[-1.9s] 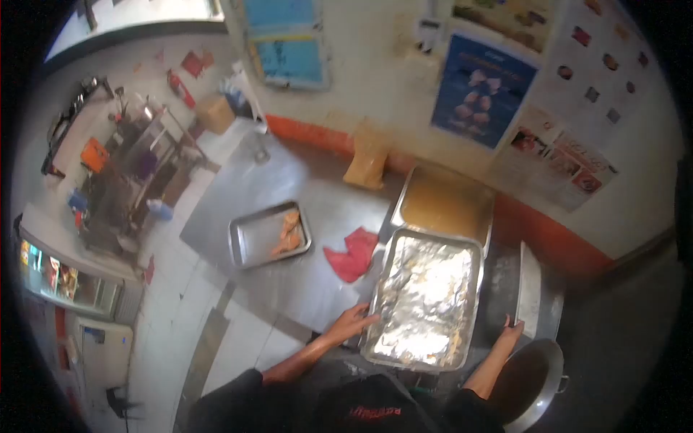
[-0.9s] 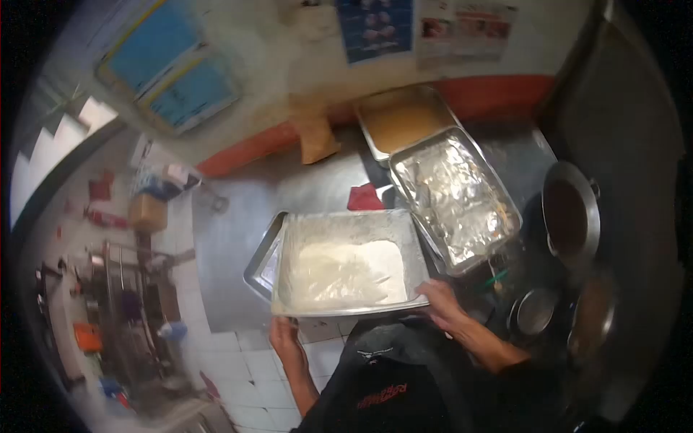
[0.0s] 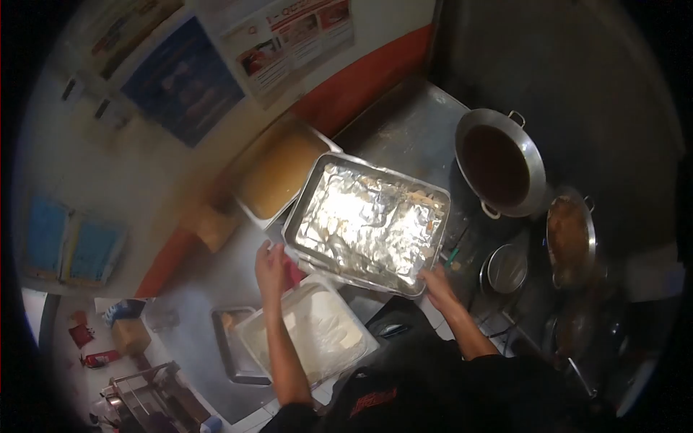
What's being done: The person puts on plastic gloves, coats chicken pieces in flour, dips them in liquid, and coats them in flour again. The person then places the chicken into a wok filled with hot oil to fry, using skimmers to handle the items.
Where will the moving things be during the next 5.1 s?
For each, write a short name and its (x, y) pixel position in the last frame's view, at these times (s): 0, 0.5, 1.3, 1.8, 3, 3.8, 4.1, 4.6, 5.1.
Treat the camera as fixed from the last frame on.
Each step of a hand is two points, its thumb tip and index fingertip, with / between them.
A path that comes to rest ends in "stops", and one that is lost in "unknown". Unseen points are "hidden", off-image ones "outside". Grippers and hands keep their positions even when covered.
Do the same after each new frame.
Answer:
stacked foil-lined metal trays: (368, 224) (346, 215) (364, 104) (390, 134) (390, 127) stops
left hand: (279, 252)/(268, 246) (289, 242)/(290, 238) (292, 295)/(280, 267) outside (274, 432)/(274, 424) outside outside outside outside
right hand: (419, 274)/(418, 259) (420, 276)/(418, 260) (385, 161)/(386, 156) (406, 163)/(412, 169) (271, 426)/(272, 415) outside (319, 420)/(308, 413) (331, 400)/(308, 395) (349, 403)/(314, 377)

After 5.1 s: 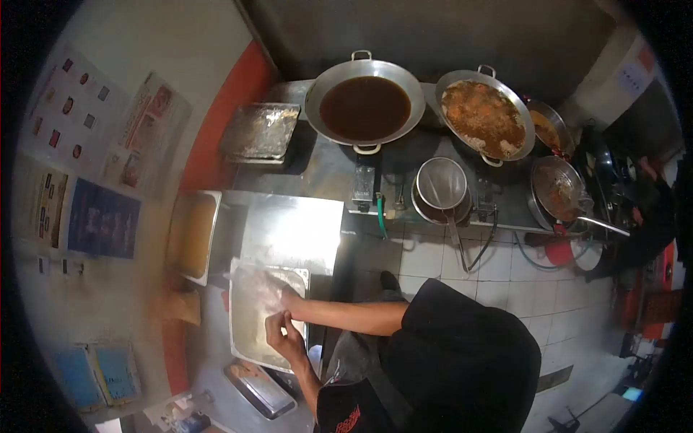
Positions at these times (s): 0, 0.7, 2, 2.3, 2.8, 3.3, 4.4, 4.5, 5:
left hand: (286, 314)/(285, 314) (283, 338)/(278, 335) (248, 349)/(250, 352) (249, 349)/(251, 350) (245, 345)/(242, 339) (273, 337)/(272, 332) (255, 353)/(254, 323) (252, 354)/(250, 323) (253, 346)/(251, 320)
right hand: (263, 274)/(246, 276) (246, 283)/(247, 282) (239, 336)/(244, 332) (234, 335)/(240, 329) (229, 324)/(231, 320) (240, 343)/(241, 340) (280, 334)/(281, 332) (280, 334)/(281, 332) (284, 345)/(284, 343)

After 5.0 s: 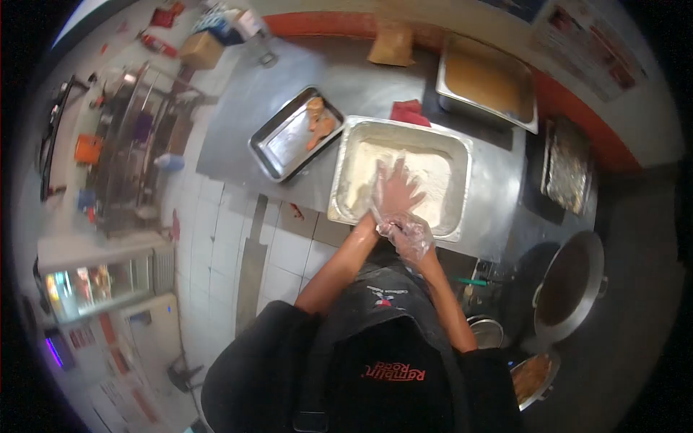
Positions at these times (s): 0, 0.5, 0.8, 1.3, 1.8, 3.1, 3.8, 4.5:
chicken drumsticks: (319, 120) (319, 120) (320, 117) (326, 111) (332, 124) (396, 201) hidden hidden
left hand: (376, 164)/(406, 159) (390, 164)/(407, 159) (319, 120)/(306, 103) (332, 117)/(332, 103) (335, 132)/(342, 117) (398, 187)/(401, 180) (394, 190)/(384, 193) (400, 187)/(395, 175)
right hand: (391, 225)/(391, 221) (398, 232)/(395, 229) (426, 200)/(424, 191) (395, 197)/(398, 193) (429, 193)/(431, 192) (401, 197)/(407, 188) (387, 204)/(408, 192) (390, 189)/(418, 177)

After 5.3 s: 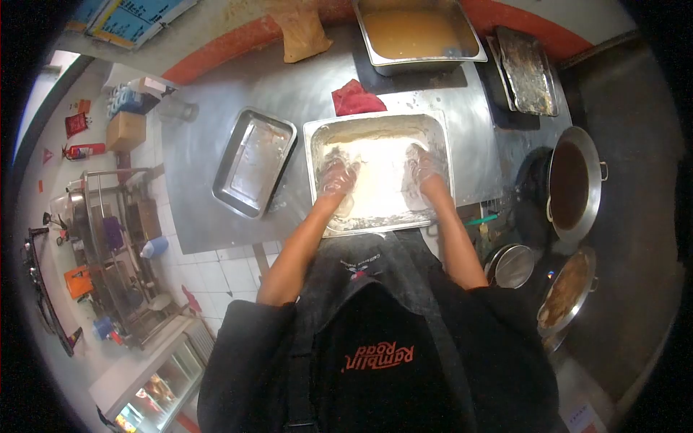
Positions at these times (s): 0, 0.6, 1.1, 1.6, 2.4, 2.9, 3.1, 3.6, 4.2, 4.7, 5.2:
left hand: (352, 166)/(347, 157) (359, 169)/(356, 165) (355, 164)/(351, 159) (358, 150)/(354, 155) (381, 176)/(379, 170) (365, 158)/(363, 162) (362, 163)/(351, 169) (371, 172)/(355, 172) (373, 186)/(367, 186) (372, 180)/(365, 179) (373, 171)/(367, 169)
right hand: (405, 161)/(409, 152) (384, 163)/(392, 150) (383, 164)/(394, 153) (392, 157)/(396, 149) (378, 178)/(387, 161) (376, 176)/(387, 151) (385, 192)/(403, 160) (383, 195)/(397, 180) (376, 197)/(399, 182) (380, 180)/(395, 169) (378, 172)/(402, 165)

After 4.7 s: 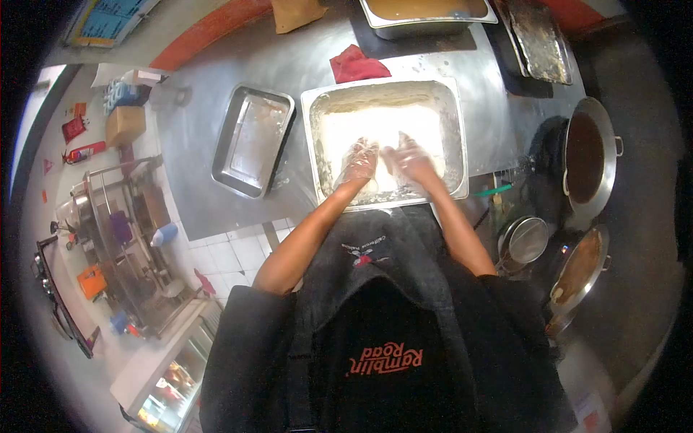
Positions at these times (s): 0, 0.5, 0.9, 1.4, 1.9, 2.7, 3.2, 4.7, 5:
chicken drumsticks: hidden hidden hidden (383, 113) (419, 56) (418, 5) (409, 5) outside outside
left hand: (379, 151)/(370, 150) (379, 141)/(372, 139) (383, 136)/(373, 122) (385, 123)/(373, 101) (392, 65)/(391, 58) (410, 74)/(404, 66) (421, 82)/(413, 75) (362, 113)/(361, 102) (358, 106)/(357, 96)
right hand: (387, 150)/(402, 138) (384, 142)/(410, 133) (414, 120)/(427, 105) (401, 114)/(412, 101) (440, 37)/(446, 29) outside (411, 8)/(404, 2) outside outside

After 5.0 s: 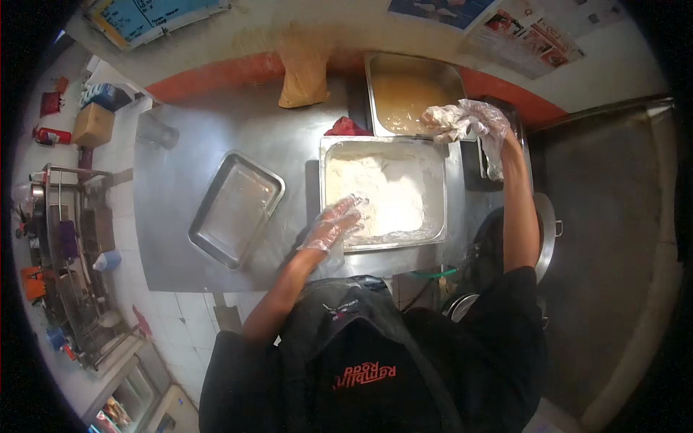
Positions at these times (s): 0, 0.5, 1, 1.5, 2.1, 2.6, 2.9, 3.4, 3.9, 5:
chicken drumsticks: (445, 121) (372, 202) (370, 205) (362, 196) hidden hidden hidden hidden hidden hidden
left hand: (357, 216)/(351, 201) (356, 184)/(344, 172) (366, 160)/(356, 164) (361, 170)/(352, 168) (373, 204)/(362, 200) (379, 198)/(367, 194) (369, 193)/(348, 190) (373, 208)/(365, 207) (377, 206)/(368, 211) (375, 191)/(359, 189)
right hand: (471, 107)/(462, 103) (418, 181)/(415, 173) (383, 171)/(380, 173) (369, 192)/(362, 184) (401, 204)/(401, 199) (380, 203)/(388, 191) (394, 212)/(394, 197) (388, 208)/(392, 202) (380, 216)/(387, 209) (380, 194)/(378, 191)

